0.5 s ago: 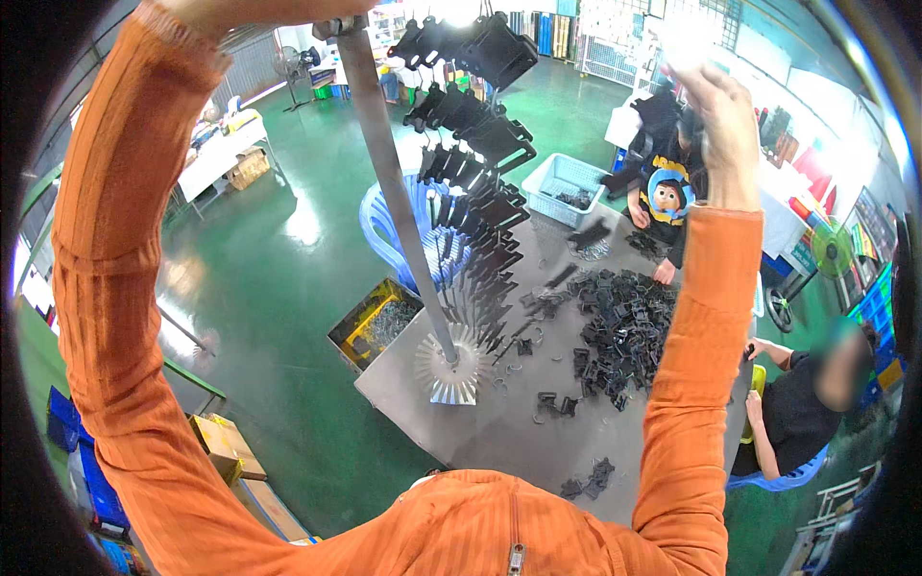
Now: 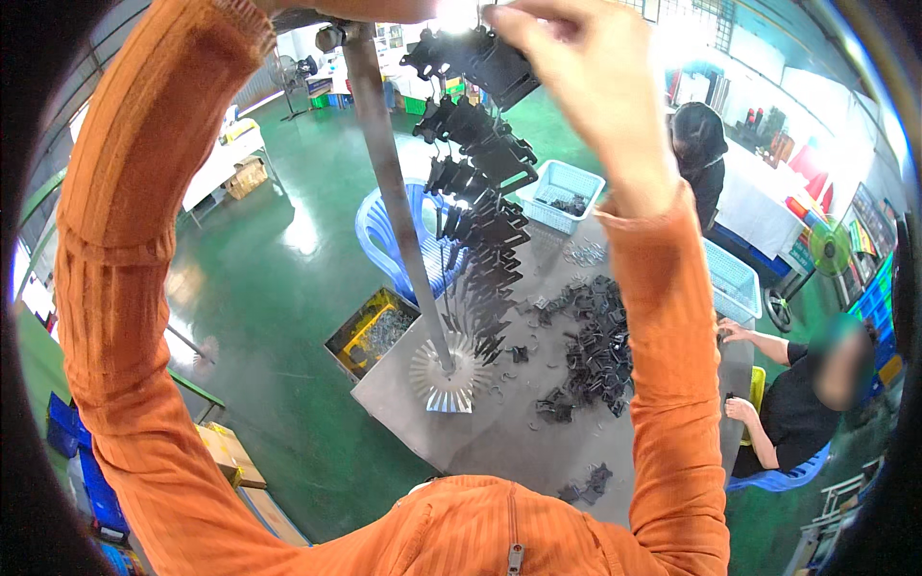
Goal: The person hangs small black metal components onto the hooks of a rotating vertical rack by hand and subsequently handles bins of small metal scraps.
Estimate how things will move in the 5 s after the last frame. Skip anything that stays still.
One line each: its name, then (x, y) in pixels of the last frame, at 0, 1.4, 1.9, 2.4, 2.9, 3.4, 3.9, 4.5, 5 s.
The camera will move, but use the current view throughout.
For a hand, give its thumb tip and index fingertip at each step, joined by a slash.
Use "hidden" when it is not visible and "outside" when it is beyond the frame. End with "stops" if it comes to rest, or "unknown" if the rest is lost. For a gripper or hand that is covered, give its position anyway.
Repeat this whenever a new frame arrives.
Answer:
chain of black metal plates: hidden hidden hidden hidden hidden (496, 210) (625, 241) hidden hidden
left hand: outside (395, 5)/outside outside outside outside outside outside (380, 1)/outside (419, 7)/outside
right hand: (523, 18)/(539, 16) (672, 97)/(675, 98) (510, 9)/(513, 19) (595, 39)/(606, 43) (643, 53)/(639, 62) (488, 13)/(502, 17) (634, 79)/(652, 74) (617, 37)/(618, 37) (492, 13)/(501, 10)

